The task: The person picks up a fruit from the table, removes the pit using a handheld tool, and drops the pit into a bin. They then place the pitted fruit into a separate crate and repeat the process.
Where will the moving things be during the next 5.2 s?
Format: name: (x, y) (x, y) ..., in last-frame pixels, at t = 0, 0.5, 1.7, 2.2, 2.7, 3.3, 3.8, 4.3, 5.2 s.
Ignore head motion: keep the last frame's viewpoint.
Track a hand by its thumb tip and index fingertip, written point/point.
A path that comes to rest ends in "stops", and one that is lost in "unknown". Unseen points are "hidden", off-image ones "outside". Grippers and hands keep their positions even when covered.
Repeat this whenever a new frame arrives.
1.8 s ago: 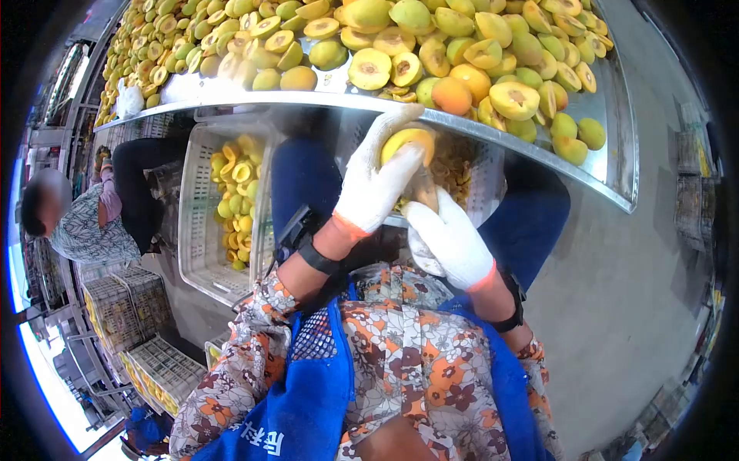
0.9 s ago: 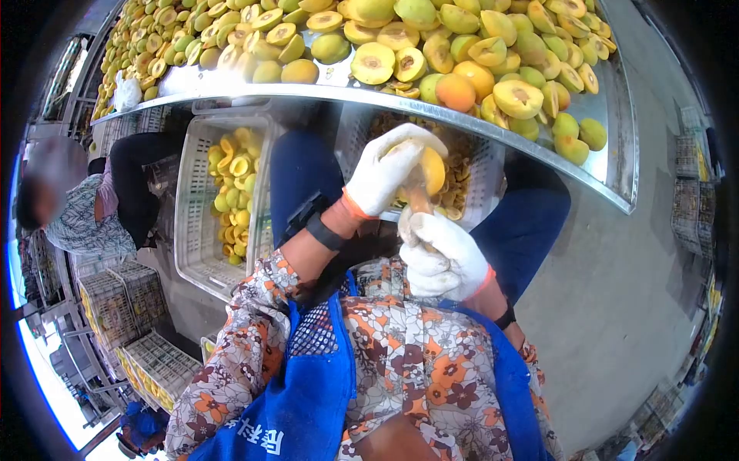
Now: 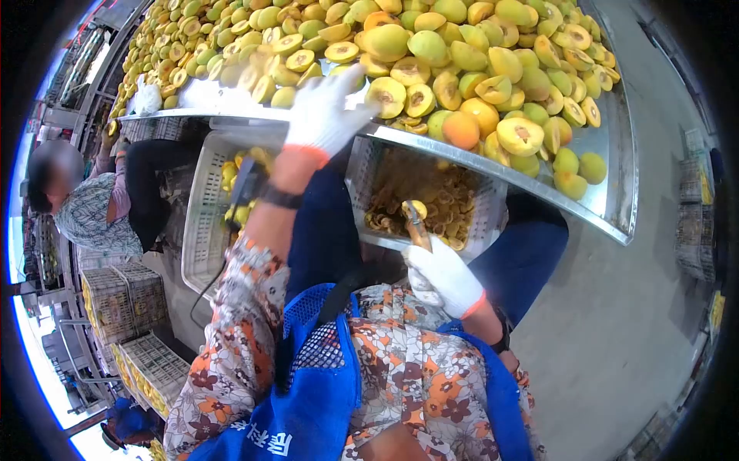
pale yellow peach half: (386, 97) (399, 160) (411, 201) (407, 211) (260, 155) hidden hidden hidden hidden
yellow-green peach half: (420, 100) (420, 100) (420, 100) (420, 100) (420, 100) (417, 106) (392, 181) (399, 201) (418, 201)
left hand: (371, 109)/(358, 74) (403, 159)/(393, 127) (410, 186)/(423, 182) (405, 187)/(425, 192) (253, 139)/(253, 129) (416, 113)/(419, 88) (375, 148)/(407, 157) (377, 159)/(410, 182) (409, 170)/(430, 186)
right hand: (407, 254)/(415, 258) (407, 250)/(414, 240) (405, 263)/(403, 259) (404, 266)/(400, 277) (419, 254)/(420, 257) (408, 254)/(414, 255) (402, 242)/(422, 220) (405, 252)/(408, 235) (414, 245)/(428, 236)

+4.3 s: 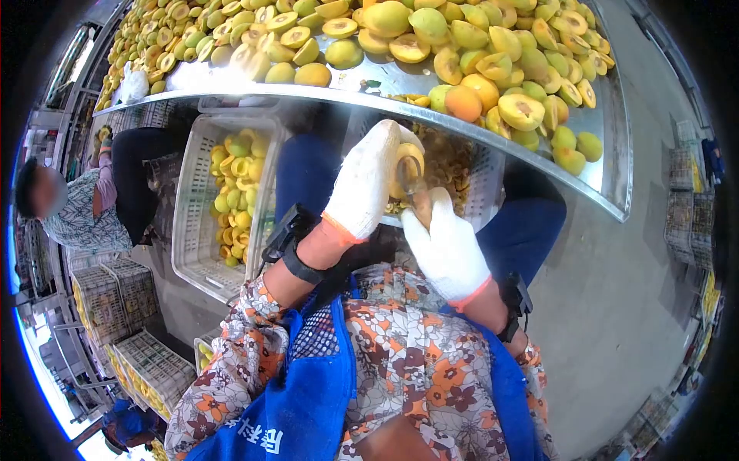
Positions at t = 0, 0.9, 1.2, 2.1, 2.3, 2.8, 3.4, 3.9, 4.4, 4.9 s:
wooden-handled pitting knife: (419, 196) (432, 198) (428, 208) (422, 215) (423, 217) (422, 202) (424, 205) (411, 201) (422, 188) (422, 195)
yellow-green peach half: (405, 169) (423, 171) (426, 172) (422, 183) (425, 186) (419, 182) hidden hidden hidden hidden
orange-yellow peach half: (313, 76) (313, 76) (313, 76) (313, 76) (313, 76) (313, 76) (313, 76) (325, 68) (396, 152) (410, 167)
left hand: (384, 125)/(415, 150) (414, 139)/(434, 157) (425, 153)/(429, 173) (422, 164)/(422, 176) (425, 171)/(424, 176) (419, 160)/(436, 172) (243, 111)/(234, 104) (338, 74)/(314, 59) (370, 138)/(405, 121) (389, 155)/(413, 143)
right hand: (410, 225)/(412, 207) (418, 218)/(431, 210) (412, 229)/(411, 223) (409, 235)/(402, 233) (411, 237)/(407, 238) (420, 232)/(419, 243) (410, 228)/(415, 233) (401, 224)/(408, 230) (401, 219)/(413, 196) (407, 216)/(424, 197)

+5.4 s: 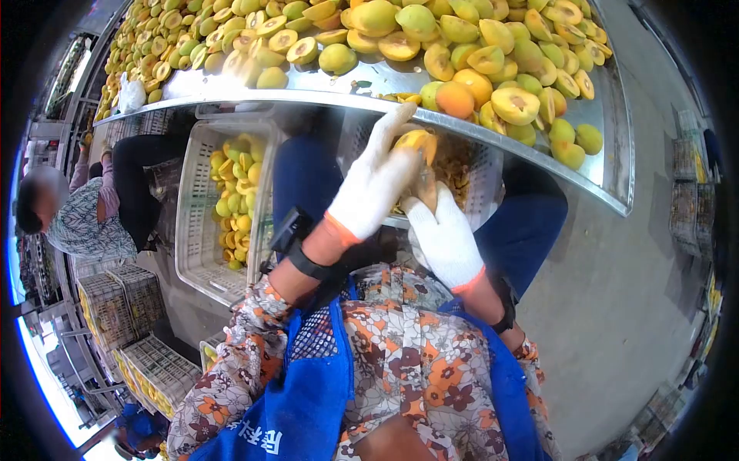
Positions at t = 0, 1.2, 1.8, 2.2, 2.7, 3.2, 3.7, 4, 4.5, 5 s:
wooden-handled pitting knife: (426, 186) (395, 199) (401, 205) (421, 194) (424, 189) (424, 206) (429, 206) (423, 207) (420, 194) (414, 195)
orange-yellow peach half: (416, 151) (393, 162) hidden hidden hidden hidden hidden hidden hidden hidden
green-skinned peach half: (337, 59) (337, 59) (340, 56) (348, 84) (404, 162) (417, 163) (422, 173) (419, 179) (421, 170) (416, 171)
left hand: (404, 141)/(415, 117) (352, 130)/(393, 133) (349, 67)/(328, 42) (340, 73)/(344, 58) (381, 136)/(414, 134) (412, 148)/(420, 152) (424, 156)/(431, 149) (419, 156)/(433, 164) (411, 143)/(430, 149) (416, 139)/(434, 156)
right hand: (407, 208)/(414, 198) (396, 232)/(397, 248) (392, 230)/(400, 237) (403, 214)/(411, 214) (408, 212)/(428, 192) (406, 224)/(418, 204) (408, 230)/(409, 228) (409, 235)/(407, 237) (411, 221)/(411, 235) (406, 220)/(406, 233)

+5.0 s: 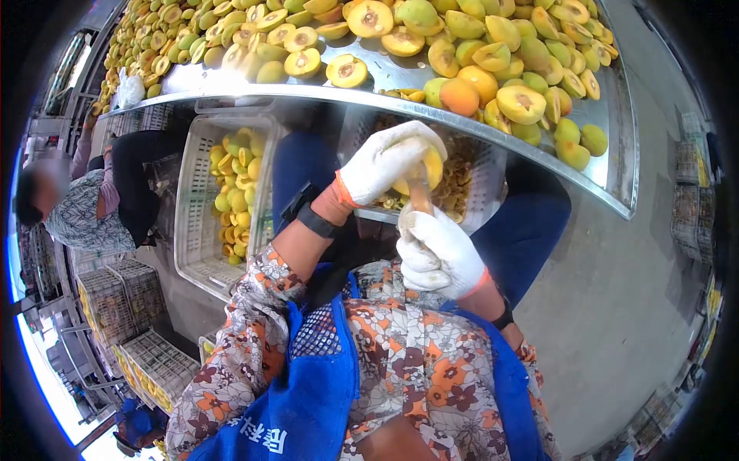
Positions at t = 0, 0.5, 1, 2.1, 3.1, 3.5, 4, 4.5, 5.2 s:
wooden-handled pitting knife: (420, 194) (417, 193) (419, 198) (417, 204) (422, 194) (430, 199) (424, 212) (403, 206) (407, 210)
yellow peach half with pit: (346, 71) (346, 71) (346, 71) (361, 69) (416, 161) (415, 169) (415, 177) (408, 184) hidden
left hand: (423, 137)/(440, 154) (397, 125)/(421, 139) (406, 136)/(427, 149) (371, 77)/(360, 53) (400, 138)/(413, 131) (419, 151)/(438, 144) (414, 156)/(429, 156) (404, 155)/(426, 169) (312, 58)/(298, 43)
right hand: (412, 219)/(412, 232) (407, 219)/(408, 225) (414, 226)/(417, 244) (407, 226)/(411, 233) (407, 215)/(425, 195) (413, 220)/(418, 209) (410, 236)/(407, 236) (413, 219)/(402, 242) (394, 229)/(402, 229)

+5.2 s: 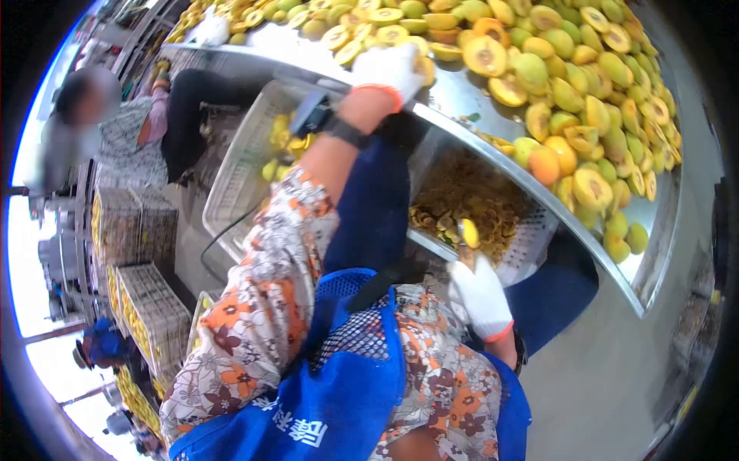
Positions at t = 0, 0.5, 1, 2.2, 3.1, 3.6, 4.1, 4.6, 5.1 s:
wooden-handled pitting knife: (466, 250) (484, 234) (479, 244) (487, 261) (485, 257) (480, 253) (490, 253) (491, 261) (500, 240)
golden peach half with pit: (420, 69) (460, 192) (473, 212) (489, 227) (490, 230) (482, 233) (355, 144) hidden hidden
orange peach half: (544, 165) (544, 165) (544, 165) (544, 165) (544, 165) (544, 165) (544, 165) (551, 159) (490, 201)
left hand: (424, 74)/(413, 53) (463, 193)/(463, 168) (473, 184)/(483, 190) (497, 227)/(504, 209) (502, 218)/(506, 228) (494, 209)/(502, 223) (367, 122)/(366, 115) (552, 176)/(560, 150) (486, 171)/(511, 184)
right hand: (451, 265)/(455, 266) (462, 255)/(464, 248) (465, 257)/(480, 248) (466, 273)/(461, 262) (471, 276)/(468, 285) (478, 267)/(468, 286) (475, 275)/(474, 283) (477, 277)/(473, 279) (485, 254)/(487, 249)

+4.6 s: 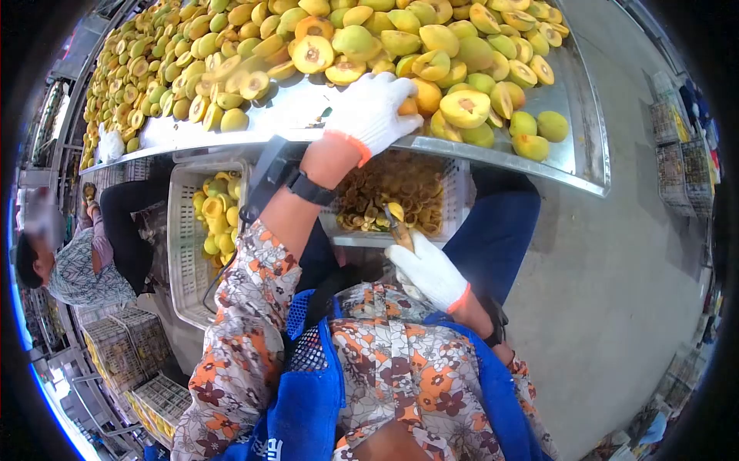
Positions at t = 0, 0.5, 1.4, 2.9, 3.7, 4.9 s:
wooden-handled pitting knife: (398, 230) (384, 209) (380, 224) (361, 229) (385, 228) (391, 215)
orange peach half: (406, 106) (351, 180) (369, 191) (368, 204) hidden hidden
green peach half: (381, 114) (381, 114) (381, 114) (381, 114) (387, 108) (361, 190)
left hand: (413, 120)/(409, 93) (323, 158)/(364, 154) (340, 164)/(374, 175) (352, 176)/(387, 186) (392, 113)/(364, 91) (338, 194)/(366, 152)
right hand: (389, 252)/(393, 255) (370, 229)/(381, 223) (371, 245)/(377, 225) (366, 253)/(368, 266) (377, 253)/(381, 252) (374, 241)/(386, 228)

